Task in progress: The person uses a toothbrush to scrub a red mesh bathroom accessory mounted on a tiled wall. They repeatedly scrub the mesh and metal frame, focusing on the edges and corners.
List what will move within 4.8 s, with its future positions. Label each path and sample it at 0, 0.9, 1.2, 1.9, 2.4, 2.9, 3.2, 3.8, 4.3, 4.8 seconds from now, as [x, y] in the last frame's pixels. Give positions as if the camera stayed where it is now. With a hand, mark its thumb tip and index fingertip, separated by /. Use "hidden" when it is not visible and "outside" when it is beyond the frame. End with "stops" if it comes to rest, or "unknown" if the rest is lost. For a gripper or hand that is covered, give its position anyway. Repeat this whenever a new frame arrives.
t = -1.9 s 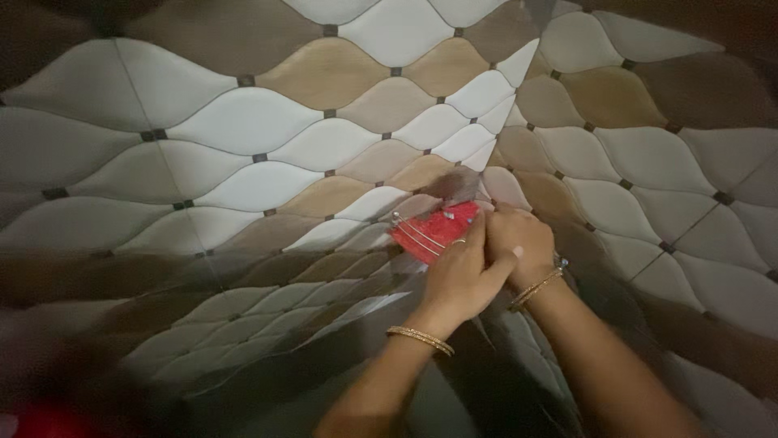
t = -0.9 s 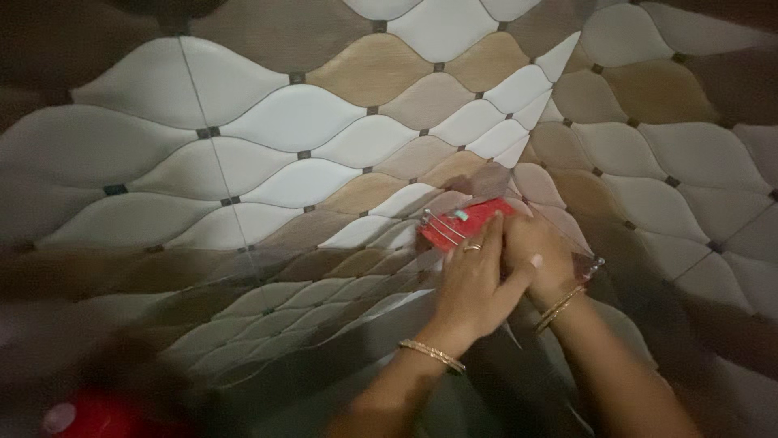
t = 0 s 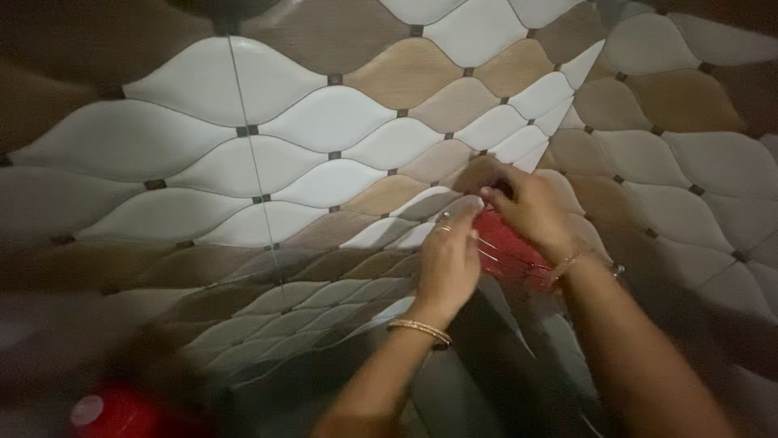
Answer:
pink and blue toothbrush: [492, 195] [465, 179] [465, 182] [486, 174] [509, 167] [457, 173] [488, 161] [462, 170] [498, 165] [524, 163]
left hand: [472, 231]/[476, 205] [452, 220]/[455, 203] [450, 220]/[448, 204] [451, 229]/[452, 220] [459, 237]/[458, 220] [447, 234]/[453, 217] [449, 235]/[455, 216] [447, 238]/[457, 216] [447, 241]/[450, 219] [447, 239]/[455, 222]
right hand: [484, 194]/[485, 174] [455, 179]/[467, 171] [459, 168]/[470, 159] [482, 170]/[492, 160] [510, 164]/[510, 151] [457, 163]/[464, 149] [483, 150]/[488, 139] [463, 166]/[470, 152] [496, 161]/[498, 151] [517, 154]/[524, 143]

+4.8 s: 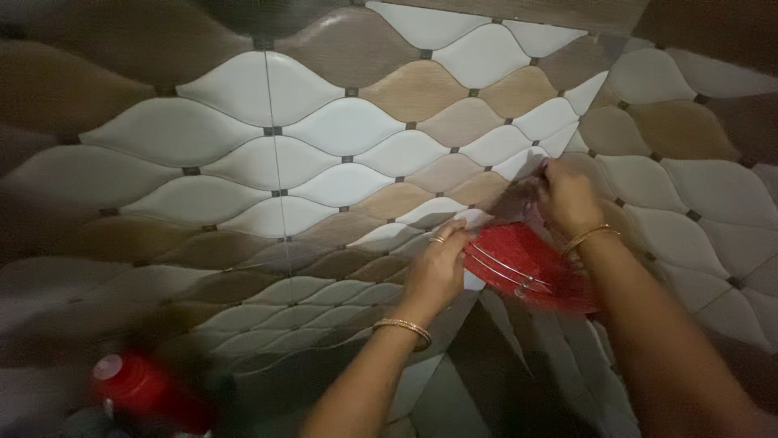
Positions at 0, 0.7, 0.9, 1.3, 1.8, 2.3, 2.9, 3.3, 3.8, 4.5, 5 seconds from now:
pink and blue toothbrush: [540, 189] [473, 203] [472, 218] [455, 277] [438, 257] [432, 263] [429, 266] [429, 264] [430, 268] [442, 279] [453, 287]
left hand: [461, 253]/[470, 238] [467, 239]/[462, 216] [444, 230]/[441, 218] [444, 254]/[456, 264] [445, 261]/[436, 255] [431, 257]/[433, 255] [434, 263]/[436, 272] [435, 262]/[433, 269] [435, 265]/[437, 275] [447, 276]/[449, 287] [454, 289]/[459, 301]
right hand: [533, 180]/[540, 169] [472, 195]/[478, 176] [477, 221]/[479, 206] [457, 298]/[454, 270] [461, 327]/[471, 296] [443, 304]/[444, 290] [424, 297]/[416, 291] [426, 301]/[420, 287] [427, 299]/[418, 291] [438, 309]/[441, 293] [447, 324]/[445, 314]

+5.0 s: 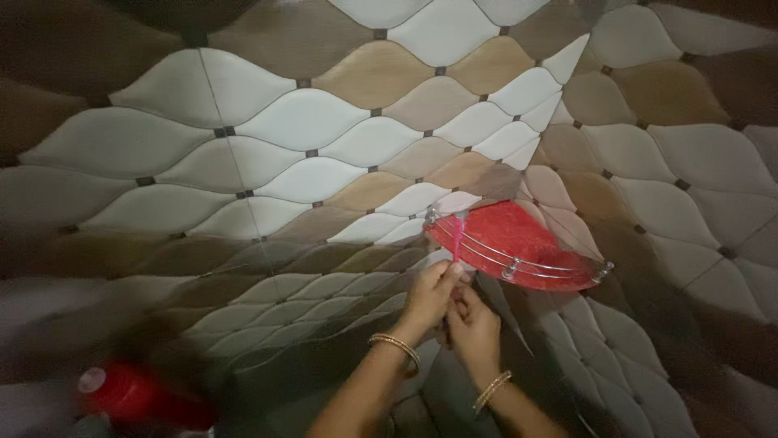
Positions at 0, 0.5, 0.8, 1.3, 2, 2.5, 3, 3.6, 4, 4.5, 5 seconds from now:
pink and blue toothbrush: [455, 268] [445, 264] [445, 260] [455, 269] [476, 281] [451, 270] [484, 287] [432, 251] [459, 275] [490, 299] [491, 305]
left hand: [456, 269]/[462, 281] [449, 256]/[454, 271] [445, 255]/[451, 271] [455, 267]/[457, 285] [480, 278]/[477, 293] [453, 265]/[453, 281] [488, 287]/[483, 303] [434, 241]/[430, 262] [461, 269]/[457, 288] [502, 293]/[493, 308] [498, 301]/[489, 316]
right hand: [450, 306]/[448, 295] [444, 295]/[442, 288] [442, 290]/[444, 286] [452, 305]/[449, 298] [473, 321]/[469, 316] [452, 301]/[451, 293] [481, 325]/[472, 327] [430, 277]/[428, 288] [460, 305]/[452, 305] [486, 332]/[477, 339] [483, 342]/[475, 337]

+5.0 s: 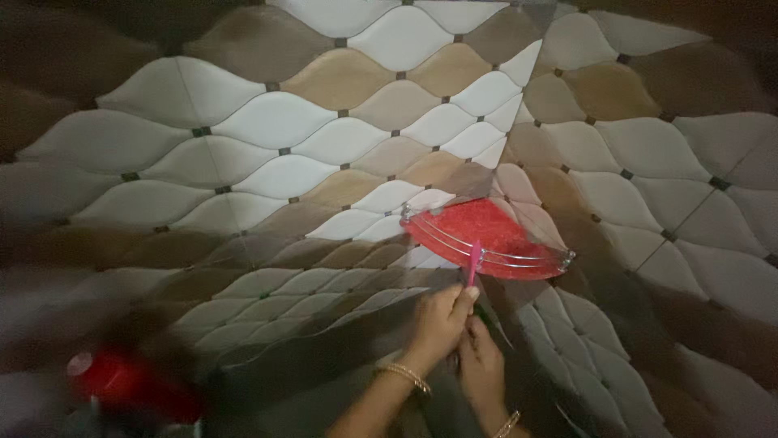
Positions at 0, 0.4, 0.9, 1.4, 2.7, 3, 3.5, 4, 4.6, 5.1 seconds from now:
pink and blue toothbrush: [468, 294] [466, 307] [459, 297] [443, 288] [434, 274] [432, 271] [439, 294] [436, 264] [448, 292] [454, 292]
left hand: [472, 290]/[466, 305] [470, 300]/[465, 316] [463, 289]/[456, 309] [444, 280]/[441, 300] [434, 257]/[431, 279] [432, 249]/[431, 272] [440, 270]/[432, 290] [436, 240]/[432, 267] [448, 263]/[445, 287] [456, 267]/[450, 289]
right hand: [461, 331]/[454, 326] [463, 341]/[458, 333] [456, 329]/[450, 323] [442, 317]/[437, 305] [438, 289]/[430, 308] [435, 283]/[426, 302] [443, 306]/[434, 326] [442, 271]/[433, 287] [449, 295]/[441, 308] [456, 306]/[446, 320]

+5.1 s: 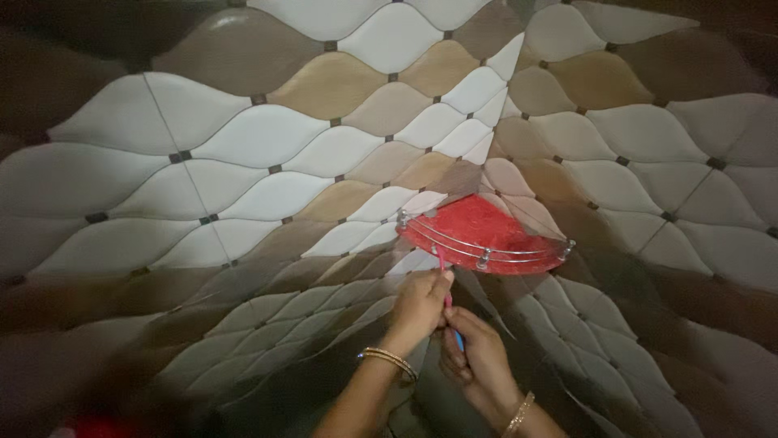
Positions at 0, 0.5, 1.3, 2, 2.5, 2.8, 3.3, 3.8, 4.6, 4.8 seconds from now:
pink and blue toothbrush: [449, 297] [418, 276] [433, 288] [454, 305] [449, 300] [435, 288] [423, 275] [416, 276] [412, 266] [418, 269]
left hand: [448, 272]/[444, 294] [417, 254]/[415, 279] [432, 265]/[430, 292] [460, 282]/[450, 311] [454, 278]/[443, 298] [438, 264]/[433, 291] [423, 251]/[418, 275] [417, 257]/[413, 280] [410, 253]/[413, 276] [417, 257]/[424, 282]
right hand: [452, 312]/[444, 327] [424, 287]/[416, 302] [436, 301]/[428, 318] [456, 321]/[444, 337] [447, 315]/[435, 330] [436, 299]/[429, 314] [425, 286]/[416, 299] [417, 294]/[410, 311] [417, 295]/[421, 291] [423, 298]/[429, 301]

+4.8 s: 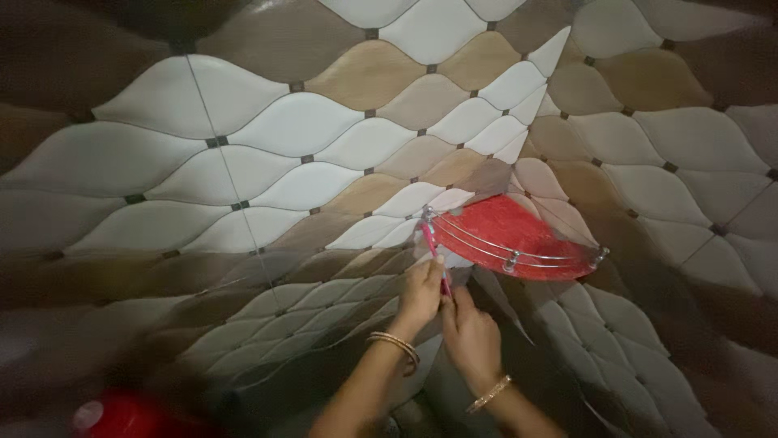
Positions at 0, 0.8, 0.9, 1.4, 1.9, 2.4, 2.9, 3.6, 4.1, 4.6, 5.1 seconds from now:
pink and blue toothbrush: [440, 268] [447, 270] [450, 277] [437, 270] [424, 266] [415, 261] [412, 259] [408, 266] [412, 268] [411, 268] [408, 242]
left hand: [439, 256]/[445, 282] [441, 252]/[443, 276] [447, 258]/[445, 281] [435, 250]/[430, 275] [422, 253]/[426, 268] [418, 247]/[418, 261] [415, 247]/[417, 263] [412, 258]/[414, 273] [418, 265]/[411, 284] [419, 273]/[408, 288] [416, 241]/[409, 255]
right hand: [444, 297]/[450, 300] [458, 289]/[446, 303] [464, 297]/[450, 312] [448, 273]/[443, 287] [432, 272]/[433, 295] [421, 266]/[423, 290] [417, 266]/[416, 287] [416, 274]/[413, 297] [415, 288]/[409, 307] [420, 300]/[407, 322] [413, 268]/[407, 283]

